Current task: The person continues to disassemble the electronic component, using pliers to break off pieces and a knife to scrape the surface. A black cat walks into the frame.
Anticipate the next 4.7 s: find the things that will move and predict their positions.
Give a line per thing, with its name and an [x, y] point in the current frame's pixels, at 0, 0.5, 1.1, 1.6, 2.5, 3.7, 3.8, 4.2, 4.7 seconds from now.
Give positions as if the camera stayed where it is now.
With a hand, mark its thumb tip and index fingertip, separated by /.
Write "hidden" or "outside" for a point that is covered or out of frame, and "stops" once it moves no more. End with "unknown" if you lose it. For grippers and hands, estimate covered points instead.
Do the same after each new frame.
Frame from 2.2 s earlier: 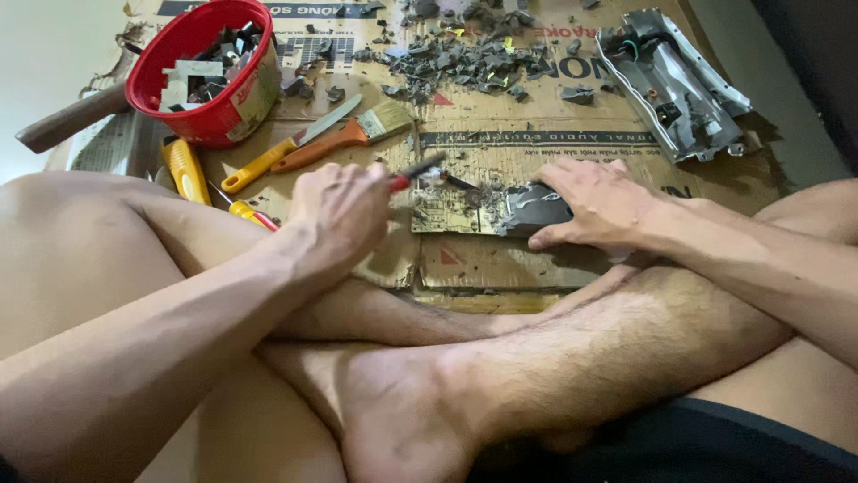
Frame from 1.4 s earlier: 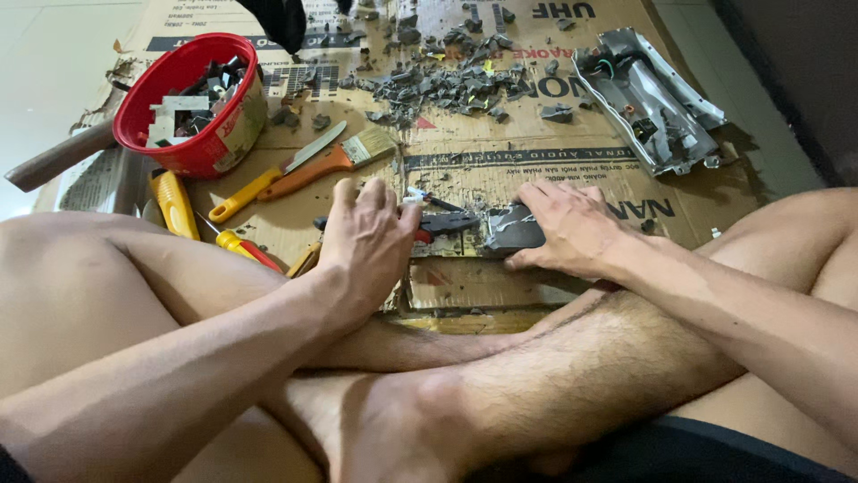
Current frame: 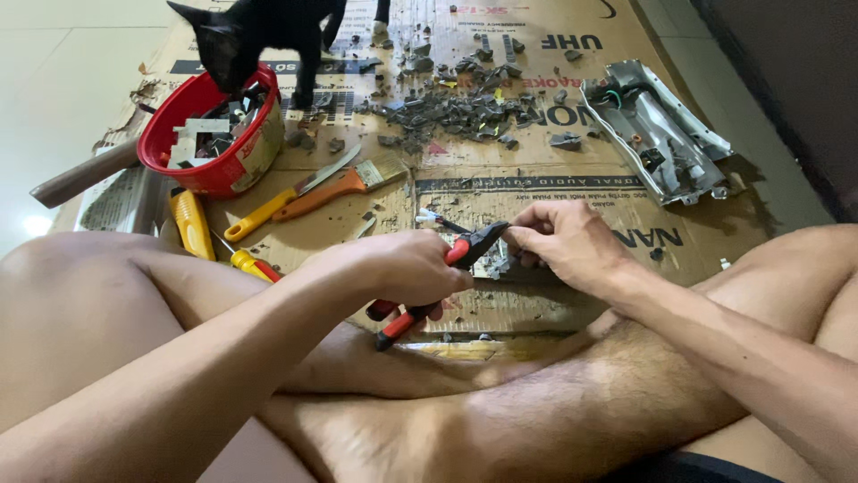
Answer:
red and black pliers: [449, 263] [453, 255] [387, 218] stops
wooden-handled scraping knife: [362, 231] [362, 231] [362, 231] [362, 231] hidden [468, 263] [472, 262] [474, 256] [477, 248]
left hand: [464, 278]/[451, 288] [457, 274]/[448, 286] [462, 265]/[470, 253] [323, 145]/[323, 144] [372, 239]/[337, 220] [459, 283]/[471, 274] [459, 278]/[472, 283] [476, 268]/[466, 276] [465, 275]/[468, 280]
right hand: [516, 234]/[508, 233] [527, 218]/[525, 226] [483, 278]/[494, 273] [506, 236]/[517, 251] [488, 278]/[510, 223] [512, 285]/[510, 240] [507, 288]/[508, 240] [507, 293]/[513, 243] [503, 296]/[515, 243]

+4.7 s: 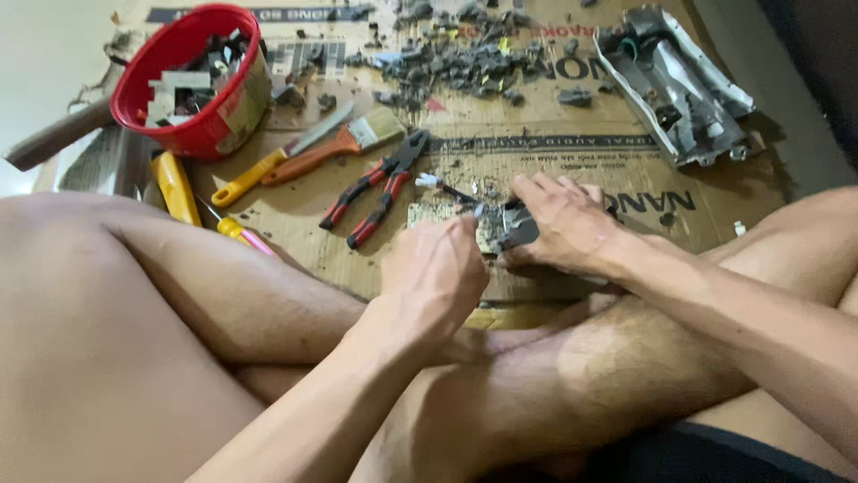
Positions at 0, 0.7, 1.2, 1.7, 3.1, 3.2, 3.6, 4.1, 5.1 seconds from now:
circuit board with gray potting: [499, 227] [498, 227] [500, 222] [515, 227] stops
wooden-handled scraping knife: [477, 212] [483, 218] [478, 209] hidden hidden [481, 224] [483, 227] [480, 239] [486, 230]
left hand: [464, 241]/[467, 247] [475, 248]/[479, 241] [467, 236]/[480, 238] [451, 260]/[464, 272] [460, 269]/[482, 250] [459, 265]/[483, 249] [457, 260]/[481, 248] [463, 269]/[479, 268] [467, 266]/[482, 248]
right hand: [505, 263]/[518, 208] [513, 254]/[518, 206] [507, 248]/[520, 203] [524, 259]/[534, 151] [514, 268]/[513, 162] [513, 267]/[513, 162] [517, 265]/[515, 163] [512, 266]/[513, 163] [509, 264]/[513, 162]

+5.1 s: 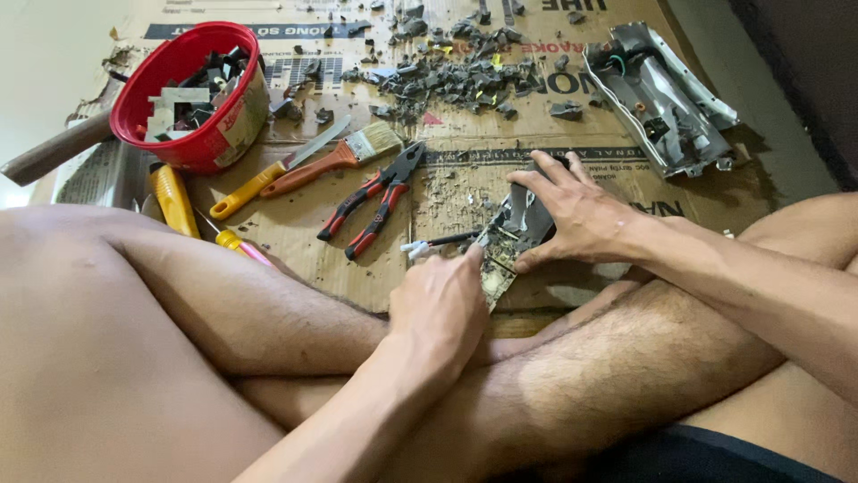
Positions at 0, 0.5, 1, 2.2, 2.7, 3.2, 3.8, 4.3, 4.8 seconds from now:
circuit board with gray potting: [512, 239] [514, 238] [516, 235] [495, 230] [496, 235] [493, 231] [494, 227] [494, 227] [492, 237]
wooden-handled scraping knife: [481, 241] [478, 239] [483, 238] [476, 240] [483, 245] [481, 238] [483, 238] [483, 232] [464, 253]
left hand: [463, 276]/[477, 258] [458, 272]/[471, 252] [465, 272]/[478, 250] [457, 271]/[470, 255] [465, 278]/[480, 259] [462, 273]/[469, 244] [477, 239]/[480, 245] [470, 271]/[479, 240] [444, 271]/[458, 281]
right hand: [504, 273]/[506, 173] [513, 276]/[508, 176] [511, 276]/[508, 178] [506, 262]/[520, 197] [511, 263]/[520, 206] [514, 258]/[521, 198] [517, 257]/[525, 197] [508, 260]/[523, 194] [517, 270]/[515, 201]

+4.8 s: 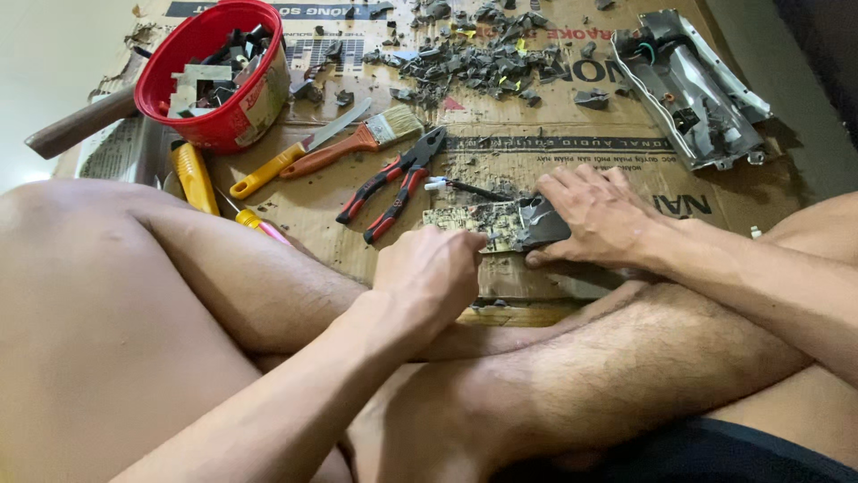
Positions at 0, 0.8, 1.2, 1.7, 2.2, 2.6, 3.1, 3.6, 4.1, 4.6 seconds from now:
wooden-handled scraping knife: [487, 239] [494, 229] [500, 230] [507, 230] [491, 222] [498, 223] [513, 229] [513, 220] [515, 214] [517, 209]
left hand: [465, 256]/[479, 267] [475, 265]/[493, 256] [477, 253]/[486, 256] [508, 245]/[507, 235] [475, 259]/[494, 252] [484, 257]/[497, 251] [499, 256]/[509, 244] [513, 260]/[506, 227] [499, 237]/[502, 238] [507, 240]/[512, 246]
right hand: [537, 259]/[537, 189] [532, 262]/[538, 192] [544, 260]/[542, 195] [539, 252]/[544, 188] [525, 256]/[548, 193] [527, 258]/[546, 187] [531, 256]/[546, 187] [539, 248]/[547, 183] [543, 252]/[548, 184] [551, 239]/[552, 186]

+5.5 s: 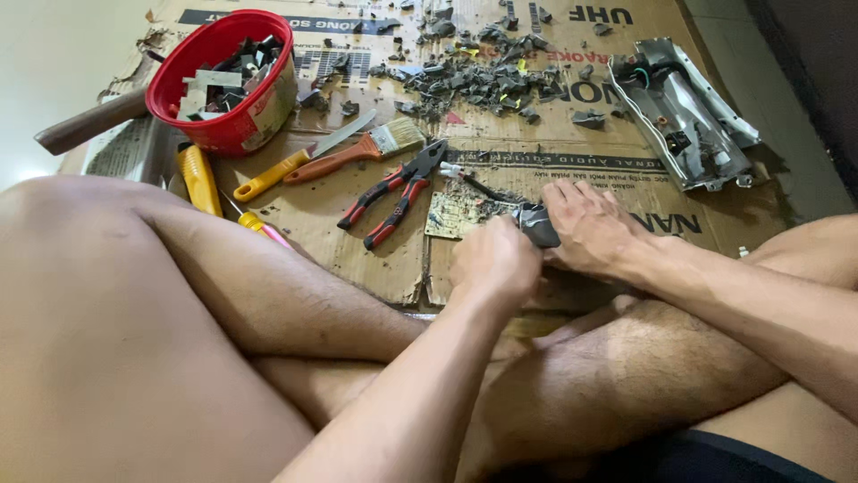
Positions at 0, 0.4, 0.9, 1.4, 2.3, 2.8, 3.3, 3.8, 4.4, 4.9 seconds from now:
left hand: [511, 246]/[512, 247] [474, 277]/[477, 255] [482, 233]/[482, 245] [488, 261]/[483, 252] [482, 266]/[475, 251] [496, 244]/[485, 242] [484, 256]/[478, 246] [484, 245]/[482, 262] [486, 229]/[488, 240] [460, 244]/[470, 249]
right hand: [546, 251]/[547, 195] [530, 262]/[539, 204] [532, 264]/[532, 203] [534, 262]/[541, 206] [532, 264]/[536, 206] [538, 258]/[536, 203] [528, 265]/[539, 202] [517, 269]/[539, 203] [528, 270]/[538, 212] [534, 271]/[534, 214]

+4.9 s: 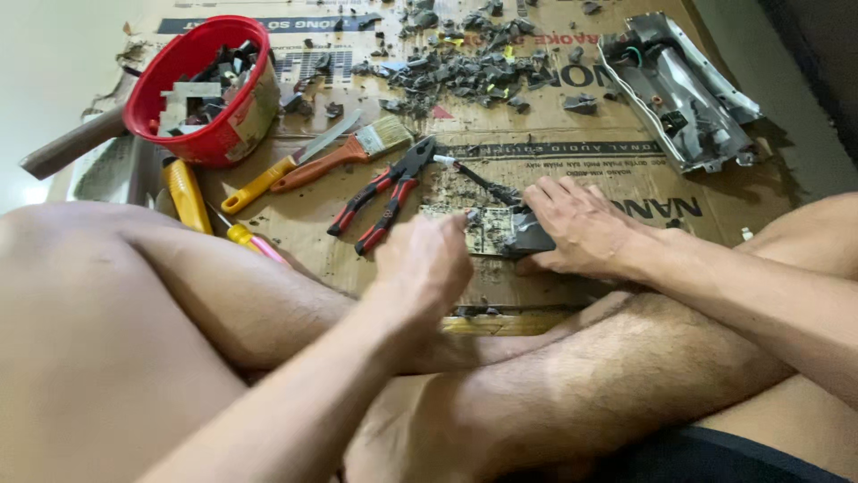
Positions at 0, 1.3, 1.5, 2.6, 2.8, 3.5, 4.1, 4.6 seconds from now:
red and black pliers: [389, 186] [393, 194] [394, 200] [416, 214] [419, 217] [418, 242] [449, 237] [415, 214]
circuit board with gray potting: [508, 231] [482, 227] [485, 222] [503, 229] stops
wooden-handled scraping knife: [471, 217] [280, 241] [280, 241] [280, 241] [280, 241] hidden hidden hidden
left hand: [452, 243]/[464, 247] [401, 215]/[369, 209] [366, 225]/[358, 203] [395, 224]/[387, 202] [415, 217]/[388, 209] [425, 256]/[411, 272] [462, 266]/[451, 281] [421, 235]/[412, 243]
right hand: [532, 264]/[530, 205] [482, 219]/[465, 201] [475, 216]/[467, 200] [515, 270]/[523, 207] [514, 267]/[525, 206] [517, 266]/[528, 204] [516, 212]/[519, 190] [537, 196]/[529, 200]

